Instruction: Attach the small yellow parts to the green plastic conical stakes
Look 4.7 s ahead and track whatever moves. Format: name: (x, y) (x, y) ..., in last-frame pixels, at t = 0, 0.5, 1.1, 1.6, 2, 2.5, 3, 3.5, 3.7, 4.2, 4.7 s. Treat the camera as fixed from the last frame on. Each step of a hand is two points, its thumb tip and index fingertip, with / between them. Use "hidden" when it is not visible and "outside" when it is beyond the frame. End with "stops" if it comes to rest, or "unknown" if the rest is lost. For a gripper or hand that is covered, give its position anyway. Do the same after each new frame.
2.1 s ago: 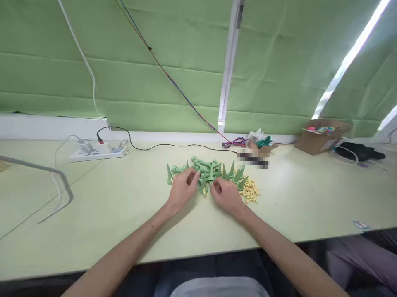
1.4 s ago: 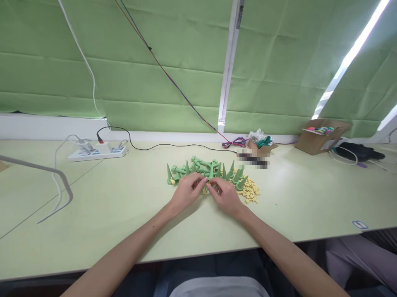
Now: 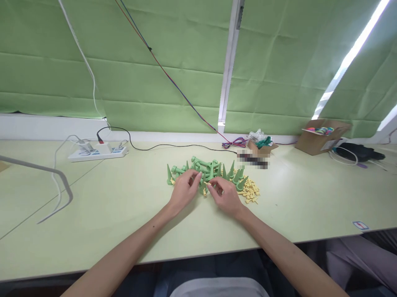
left hand: (202, 174)/(200, 181) (205, 179)/(205, 174) (208, 185)/(204, 190) (211, 190)/(201, 195) (210, 186)/(202, 193) (205, 175)/(202, 180) (204, 175)/(201, 181) (205, 176)/(203, 181) (206, 177)/(204, 182) stops

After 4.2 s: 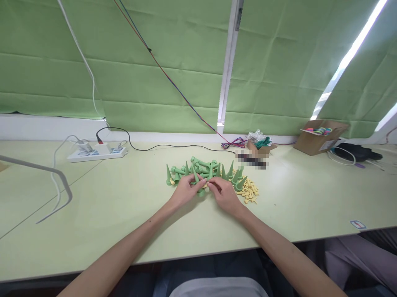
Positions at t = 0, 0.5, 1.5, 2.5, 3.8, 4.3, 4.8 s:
right hand: (209, 183)/(207, 187) (209, 182)/(210, 190) (208, 182)/(214, 194) (207, 186)/(212, 194) (206, 187)/(210, 197) (206, 188)/(206, 190) (208, 187)/(207, 191)

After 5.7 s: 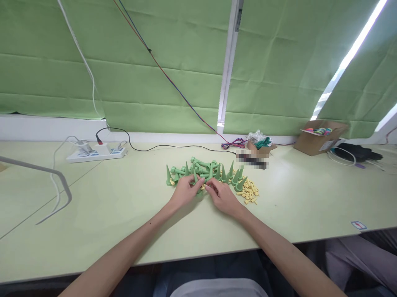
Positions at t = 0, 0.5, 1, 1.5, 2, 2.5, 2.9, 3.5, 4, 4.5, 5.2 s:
right hand: (207, 186)/(206, 190) (208, 187)/(208, 192) (208, 187)/(210, 195) (208, 185)/(211, 194) (208, 186)/(213, 195) (208, 185)/(214, 195) (208, 184)/(211, 195) (207, 189)/(207, 191) stops

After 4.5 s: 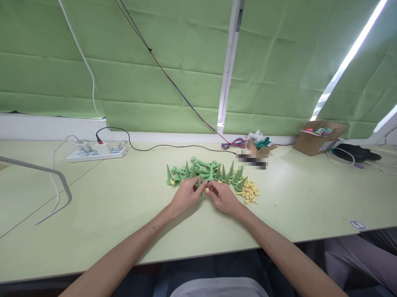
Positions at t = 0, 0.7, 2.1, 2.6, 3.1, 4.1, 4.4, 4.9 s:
green conical stake: (200, 184) (200, 184) (203, 188) (202, 188) (200, 191) (176, 182) stops
small yellow part: (207, 190) (206, 190) (207, 190) (206, 190) (203, 195) (180, 187) (183, 186) (184, 186)
left hand: (207, 183)/(203, 189) (205, 178)/(200, 191) (208, 184)/(210, 191) (205, 182)/(201, 192) (206, 186)/(203, 193) (178, 176)/(176, 181) (181, 175)/(175, 180) (193, 173)/(186, 180)
right hand: (208, 191)/(207, 194) (205, 191)/(207, 192) (206, 191)/(207, 191) (201, 196)/(203, 190) (198, 200)/(201, 196) (198, 197)/(200, 197) (199, 196)/(201, 200) (198, 199)/(201, 204)

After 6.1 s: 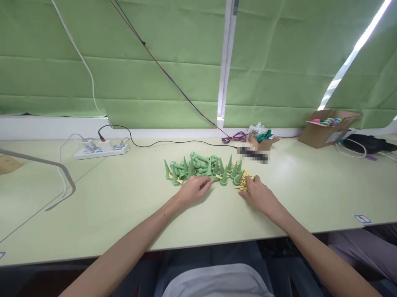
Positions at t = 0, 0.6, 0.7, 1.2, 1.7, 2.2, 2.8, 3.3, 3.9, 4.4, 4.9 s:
bunch of small yellow parts: (242, 187) (232, 188) (231, 188) (225, 192) (205, 189) (207, 186) (210, 187) (209, 188) (203, 183) stops
left hand: (213, 181)/(209, 190) (213, 182)/(207, 192) (213, 182)/(207, 192) (213, 183)/(209, 192) (206, 174)/(203, 183) (206, 176)/(204, 182) (207, 183)/(205, 189) (206, 182)/(208, 187) (201, 172)/(203, 173) (193, 170)/(198, 169) (192, 170)/(198, 171)
right hand: (242, 190)/(246, 183) (232, 194)/(233, 189) (231, 194)/(232, 189) (224, 194)/(225, 191) (204, 192)/(204, 186) (207, 191)/(206, 184) (213, 188)/(209, 185) (212, 189)/(210, 185) (211, 189)/(209, 183) (213, 186)/(209, 188) (211, 190)/(207, 195)

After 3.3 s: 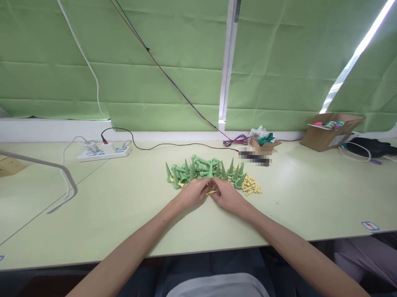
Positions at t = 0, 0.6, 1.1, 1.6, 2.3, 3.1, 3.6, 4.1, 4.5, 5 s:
green conical stake: (192, 171) (193, 170) (193, 170) (194, 171) (198, 176) (204, 182) stops
left hand: (208, 185)/(210, 191) (202, 175)/(204, 176) (195, 173)/(199, 172) (194, 173)/(199, 175) (202, 174)/(206, 172) (210, 179)/(207, 166) (210, 177)/(208, 182) stops
right hand: (214, 193)/(212, 189) (212, 193)/(211, 186) (215, 190)/(211, 191) (213, 194)/(208, 199) (212, 193)/(208, 198) (211, 185)/(213, 188) (214, 182)/(214, 185) stops

